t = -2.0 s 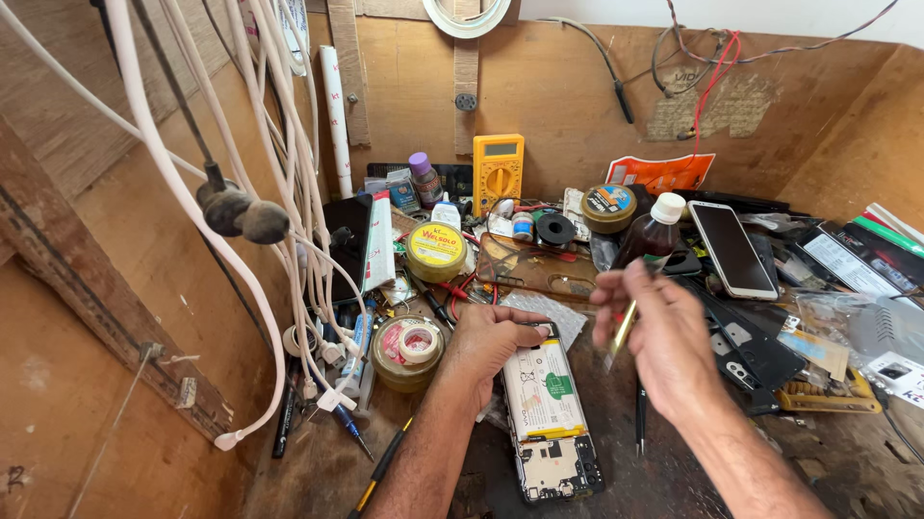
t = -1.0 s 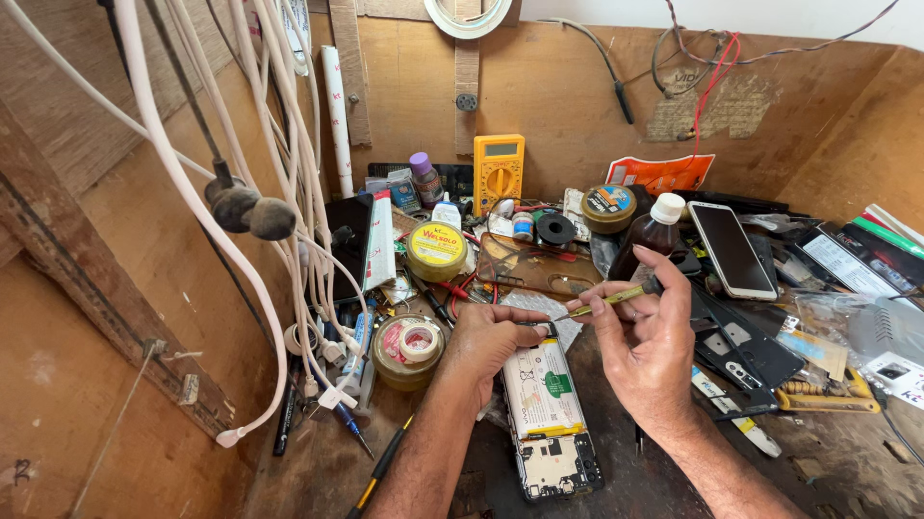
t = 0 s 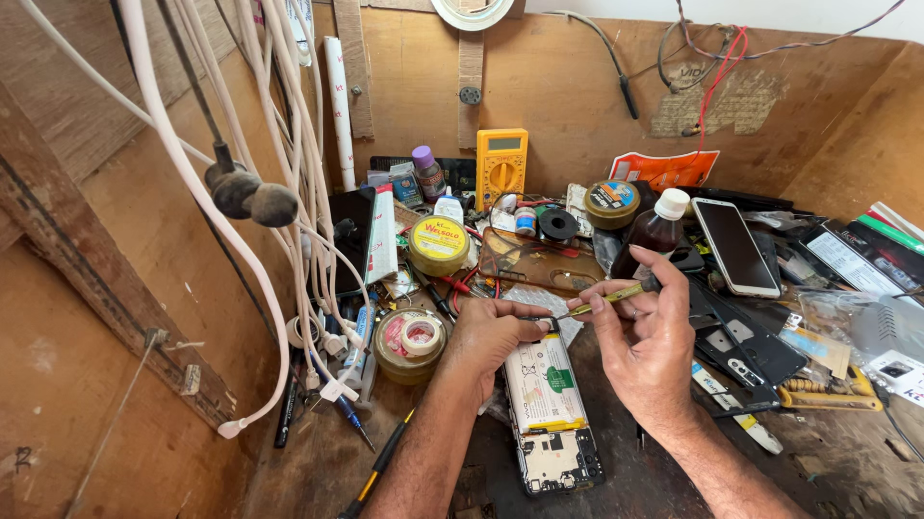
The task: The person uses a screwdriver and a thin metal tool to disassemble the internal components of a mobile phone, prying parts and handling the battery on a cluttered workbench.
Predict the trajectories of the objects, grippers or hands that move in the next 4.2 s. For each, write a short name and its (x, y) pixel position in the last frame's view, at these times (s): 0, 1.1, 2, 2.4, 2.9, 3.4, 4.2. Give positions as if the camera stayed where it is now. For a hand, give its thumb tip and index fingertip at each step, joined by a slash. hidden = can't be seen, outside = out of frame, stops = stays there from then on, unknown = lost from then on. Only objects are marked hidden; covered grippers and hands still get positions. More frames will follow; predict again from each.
gold precision screwdriver with black cap: (609, 297) (635, 288) (638, 289) (638, 289) (647, 285) (645, 285) (637, 289)
left hand: (546, 329)/(549, 316) (546, 320)/(542, 313) (574, 309)/(564, 301) (568, 305)/(562, 304) (545, 267)/(543, 286) (547, 267)/(555, 289) (552, 270)/(559, 295)
right hand: (597, 304)/(633, 253) (623, 285)/(664, 245) (625, 286)/(666, 246) (627, 287)/(668, 247) (643, 283)/(680, 256) (637, 283)/(675, 263) (628, 286)/(664, 266)

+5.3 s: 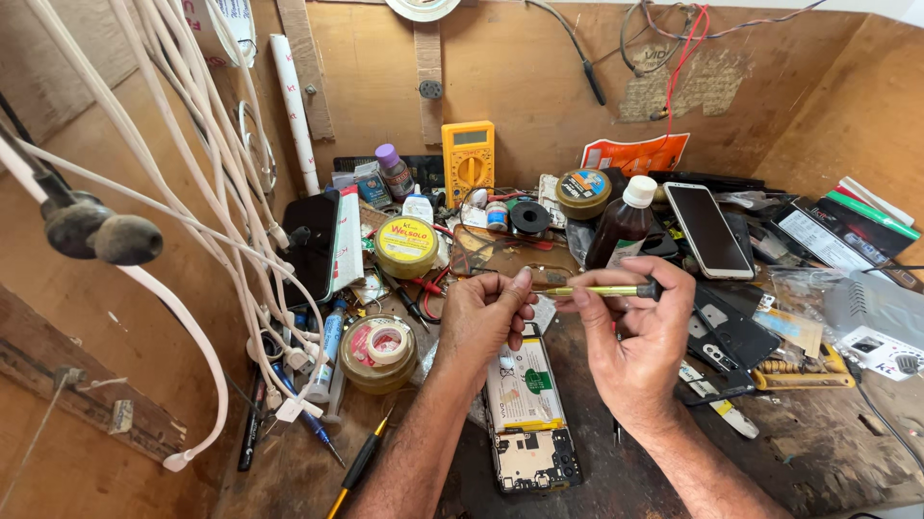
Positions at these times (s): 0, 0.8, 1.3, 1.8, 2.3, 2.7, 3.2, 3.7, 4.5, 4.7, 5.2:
gold precision screwdriver with black cap: (601, 290) (609, 282) (614, 282) (615, 282) (610, 285) (608, 287) (604, 289) (613, 281) (623, 279) stops
opened phone with exposed battery: (528, 407) (528, 407) (528, 407) (528, 407) (528, 407) (528, 407) (528, 407) (528, 407) (528, 407) (533, 400) (518, 390)
left hand: (527, 273)/(532, 303) (531, 274)/(537, 301) (538, 280)/(541, 295) (526, 273)/(538, 294) (526, 277)/(538, 296) (528, 278)/(539, 297) (530, 279)/(538, 300) (530, 278)/(545, 299) (552, 380)/(474, 328) (570, 405)/(475, 324) (555, 419)/(482, 332)
right hand: (580, 293)/(624, 262) (598, 281)/(635, 250) (606, 277)/(644, 250) (608, 277)/(648, 250) (601, 281)/(643, 254) (598, 284)/(637, 256) (584, 293)/(629, 256) (598, 279)/(641, 248) (612, 275)/(656, 248) stops

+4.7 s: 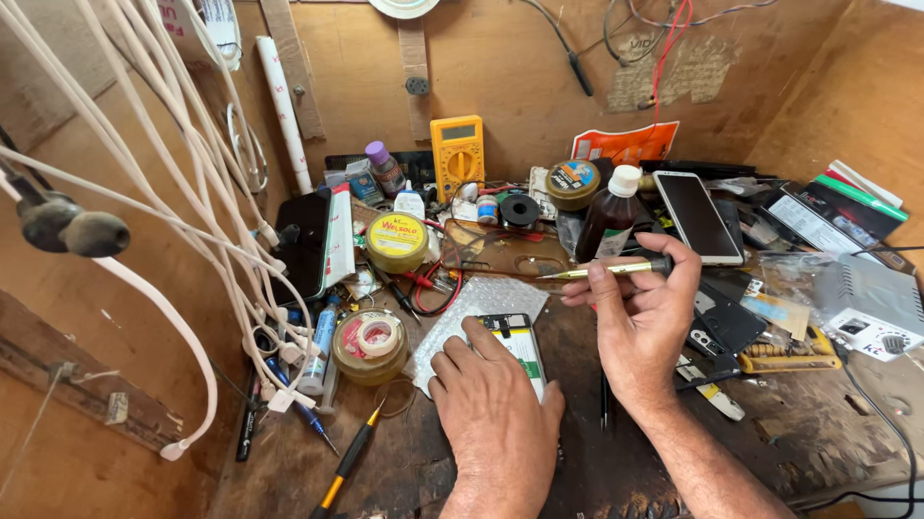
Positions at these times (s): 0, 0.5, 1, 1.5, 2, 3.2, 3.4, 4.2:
gold precision screwdriver with black cap: (606, 270) (609, 271) (610, 270) (612, 270) (612, 272) (580, 283) stops
opened phone with exposed battery: (520, 389) (504, 380) (502, 375) (492, 350) (493, 344) (475, 347) stops
left hand: (556, 394)/(462, 318) (542, 407)/(470, 325) (540, 410)/(482, 336) (523, 375)/(473, 305) (530, 368)/(481, 304) (512, 358)/(512, 309) stops
right hand: (598, 268)/(639, 238) (599, 266)/(639, 240) (599, 267)/(640, 241) (604, 265)/(643, 239) (604, 267)/(643, 241) (573, 281)/(599, 243) (569, 282)/(595, 244) (565, 282)/(591, 244)

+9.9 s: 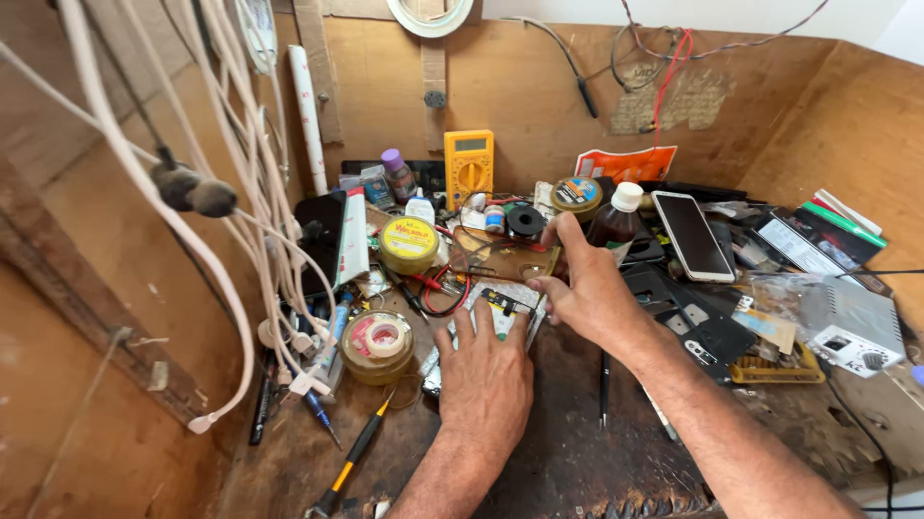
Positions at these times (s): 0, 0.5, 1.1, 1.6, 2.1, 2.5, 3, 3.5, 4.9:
gold precision screwdriver with black cap: (553, 262) (552, 263) (555, 263) (553, 265) (609, 267) (617, 302) (610, 305) (606, 296) (548, 298)
left hand: (518, 359)/(515, 311) (522, 359)/(517, 310) (520, 359)/(518, 312) (518, 356)/(517, 310) (519, 353)/(515, 309) (518, 347)/(496, 301) (518, 347)/(489, 301) stops
right hand: (535, 280)/(547, 246) (534, 279)/(548, 245) (529, 275)/(552, 243) (530, 279)/(549, 245) (604, 261)/(635, 214) (597, 323)/(607, 316) (592, 335)/(606, 320) (588, 302)/(605, 307) (536, 309)/(543, 294)

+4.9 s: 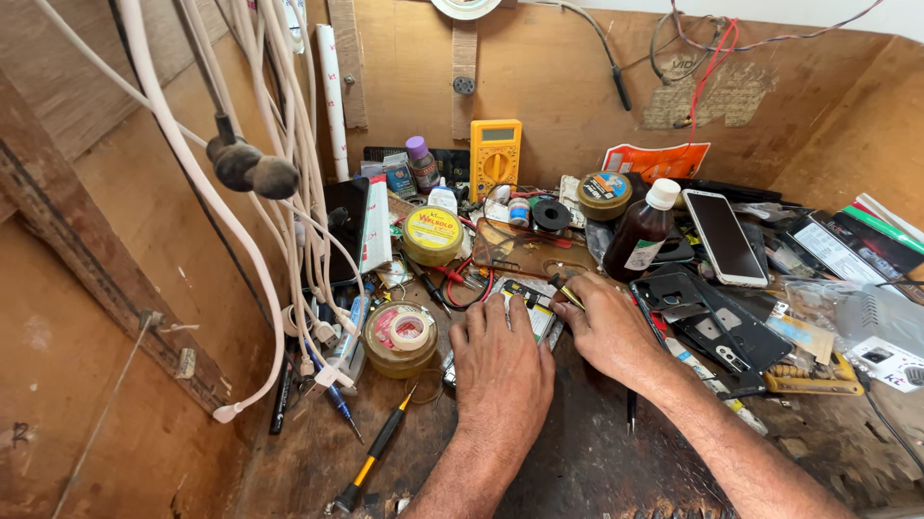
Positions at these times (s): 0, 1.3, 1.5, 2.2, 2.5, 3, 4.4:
gold precision screwdriver with black cap: (572, 296) (571, 298) (567, 298) (595, 302) (585, 302) (587, 304) (623, 313)
left hand: (542, 349)/(512, 299) (543, 349)/(511, 300) (543, 349)/(512, 302) (541, 344)/(511, 303) (541, 345)/(511, 303) (540, 338)/(515, 296) (547, 304)/(553, 274)
right hand: (559, 307)/(566, 292) (554, 308)/(567, 297) (557, 310)/(571, 300) (576, 309)/(586, 303) (565, 313)/(576, 304) (569, 309)/(579, 302) (606, 326)/(607, 317)

